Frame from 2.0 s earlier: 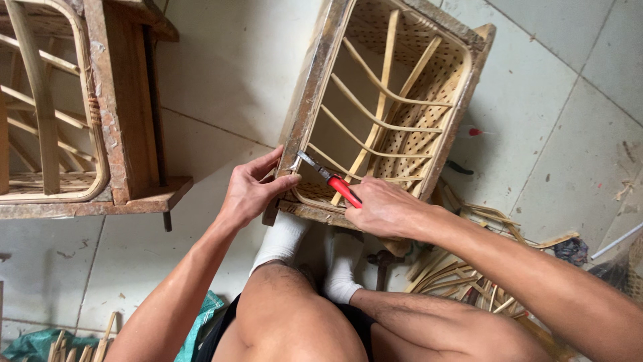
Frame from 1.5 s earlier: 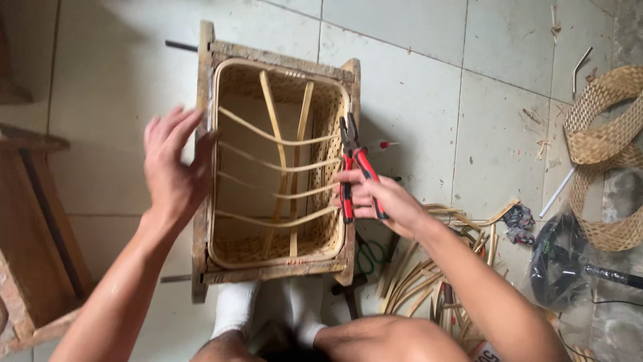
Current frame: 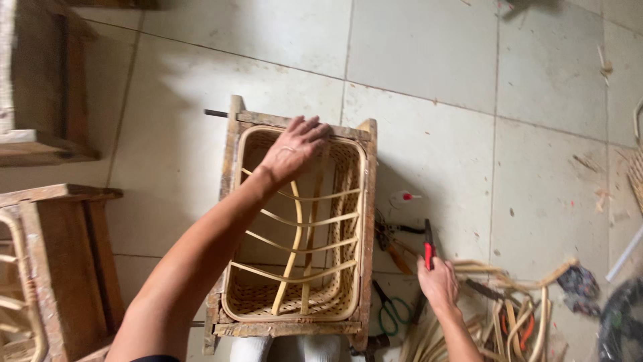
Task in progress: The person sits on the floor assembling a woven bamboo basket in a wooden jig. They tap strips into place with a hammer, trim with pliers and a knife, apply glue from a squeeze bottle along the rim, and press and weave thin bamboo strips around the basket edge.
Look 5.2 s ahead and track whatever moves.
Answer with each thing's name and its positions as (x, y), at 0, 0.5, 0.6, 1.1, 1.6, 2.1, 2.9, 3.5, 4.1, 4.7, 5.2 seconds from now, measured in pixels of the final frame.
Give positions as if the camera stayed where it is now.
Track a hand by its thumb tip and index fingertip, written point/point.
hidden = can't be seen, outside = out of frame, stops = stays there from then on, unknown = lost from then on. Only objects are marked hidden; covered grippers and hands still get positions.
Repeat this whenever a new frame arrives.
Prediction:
small glue bottle with red nozzle: (402, 198) (402, 198) (402, 198) (402, 198) (402, 198) (402, 198) (402, 198) (362, 168) (306, 132) (300, 128) (317, 131)
long bamboo bracing strip: (311, 231) (310, 233) (308, 231) (330, 240) (339, 222) stops
long curved bamboo bracing strip: (299, 227) (299, 227) (299, 227) (299, 227) (301, 226) (307, 224) (306, 215) stops
left hand: (313, 150)/(331, 135) (324, 159)/(337, 130) (323, 171)/(336, 133) (328, 152)/(339, 129) (268, 145)/(279, 123) (281, 148)/(298, 123) (217, 284)/(206, 260) (242, 154)/(216, 132) (257, 151)/(231, 120) stops
right hand: (418, 256)/(429, 264) (326, 157)/(327, 158) (320, 149)/(317, 158) (322, 146)/(320, 142) (284, 156)/(291, 155) (282, 147)/(279, 136) (410, 212)/(429, 201) (355, 178)/(365, 155) (312, 146)/(311, 122) (315, 135)/(307, 116) (324, 139)/(324, 121)

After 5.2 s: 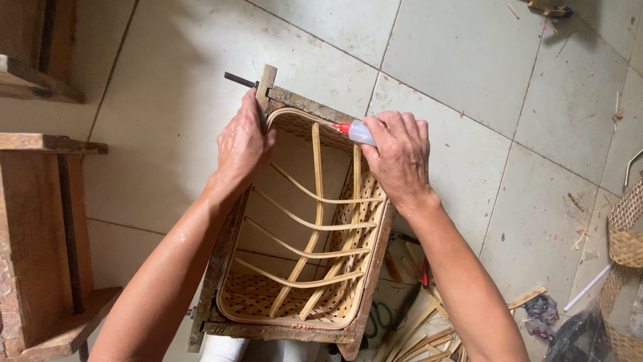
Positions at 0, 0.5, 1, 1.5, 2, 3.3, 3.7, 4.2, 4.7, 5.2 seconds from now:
small glue bottle with red nozzle: (359, 132) (385, 142) (392, 144) (403, 152) (422, 198) (380, 250) (373, 282) (367, 294) (353, 346) (358, 344)
left hand: (270, 132)/(249, 90) (270, 132)/(250, 89) (268, 132)/(248, 88) (265, 130)/(248, 87) (265, 126)/(243, 85) (227, 254)/(212, 220) (228, 254)/(214, 218) (230, 253)/(215, 216) (227, 254)/(215, 218) (226, 319)/(204, 271)
right hand: (359, 140)/(366, 121) (385, 151)/(391, 132) (393, 152)/(398, 134) (405, 160)/(412, 142) (412, 209)/(423, 198) (385, 250)/(378, 258) (378, 283)/(371, 284) (371, 296)/(364, 305) (354, 349)/(349, 353) (356, 358)/(368, 336)

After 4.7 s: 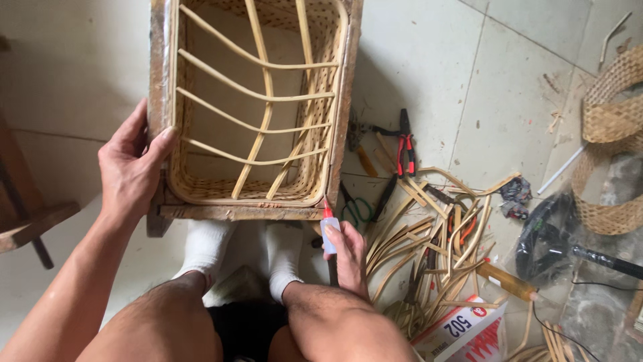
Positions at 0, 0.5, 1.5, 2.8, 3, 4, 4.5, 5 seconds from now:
small glue bottle with red nozzle: (331, 230) (331, 221) (306, 213) (250, 212) (249, 211) (179, 128) (184, 67) (173, 66)
left hand: (170, 135)/(149, 100) (186, 205)/(154, 163) (189, 207)/(153, 163) (183, 206)/(161, 162) (181, 207)/(163, 163) (170, 189)/(165, 166) stops
right hand: (330, 228)/(326, 235) (330, 231)/(337, 206) (311, 226)/(309, 201) (256, 221)/(249, 197) (259, 221)/(252, 198) (190, 116)/(167, 107) (193, 54)/(171, 45) (178, 53)/(161, 43)

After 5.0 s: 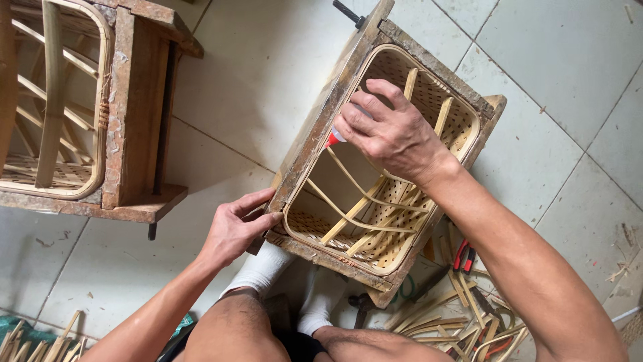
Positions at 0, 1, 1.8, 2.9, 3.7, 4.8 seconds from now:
small glue bottle with red nozzle: (340, 134) (376, 66) (419, 21) (459, 86) (475, 107) (449, 194)
left hand: (275, 217)/(273, 192) (274, 219)/(272, 193) (272, 222)/(271, 194) (269, 220)/(269, 194) (264, 218)/(264, 192) (259, 218)/(257, 197)
right hand: (349, 126)/(340, 115) (390, 48)/(384, 43) (435, 7)/(433, 5) (463, 96)/(471, 79) (483, 118)/(489, 100) (454, 195)/(442, 198)

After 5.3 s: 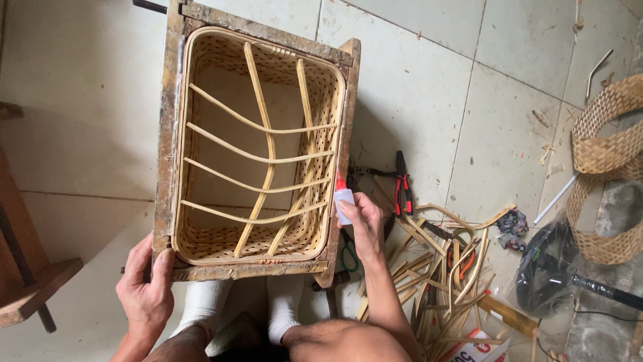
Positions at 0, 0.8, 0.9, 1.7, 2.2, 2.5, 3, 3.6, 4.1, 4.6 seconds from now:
small glue bottle with red nozzle: (343, 202) (336, 258) (333, 270) (331, 270) (306, 270) (294, 271) (268, 270) (251, 271) (211, 199) (188, 200)
left hand: (167, 254)/(158, 234) (166, 250)/(160, 230) (169, 253)/(160, 229) (187, 274)/(162, 233) (188, 274)/(164, 233) (190, 273)/(165, 232) (193, 273)/(165, 231) (191, 272)/(167, 234) (175, 249)/(167, 225) (179, 248)/(168, 223)
right hand: (345, 201)/(341, 204) (336, 258)/(332, 257) (330, 275)/(330, 266) (341, 279)/(338, 259) (317, 280)/(309, 257) (306, 281)/(298, 259) (281, 278)/(271, 257) (264, 276)/(253, 256) (225, 183)/(201, 180) (201, 187)/(179, 179)

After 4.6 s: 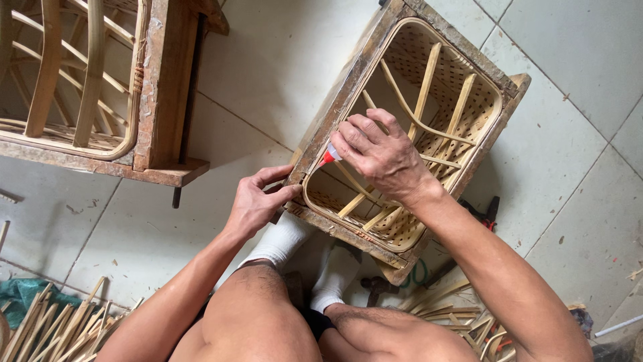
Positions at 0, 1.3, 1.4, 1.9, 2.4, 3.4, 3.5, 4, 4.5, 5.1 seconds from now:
small glue bottle with red nozzle: (334, 152) (399, 58) (395, 57) (485, 23) (484, 98) (468, 62) (471, 65) (473, 70) (534, 94) (504, 184)
left hand: (297, 189)/(291, 165) (294, 191)/(291, 169) (294, 191)/(291, 169) (283, 189)/(282, 172) (264, 236)/(266, 235) (284, 225)/(283, 225) (279, 225)/(279, 225) (253, 228)/(255, 224) (235, 192)/(238, 191) (342, 19)/(337, 41)
right hand: (348, 145)/(338, 131) (417, 40)/(405, 37) (414, 39)/(401, 36) (490, 29)/(499, 12) (473, 113)/(494, 93) (480, 71)/(486, 59) (484, 76)/(490, 64) (491, 77)/(491, 70) (521, 109)/(545, 94) (496, 168)/(515, 173)

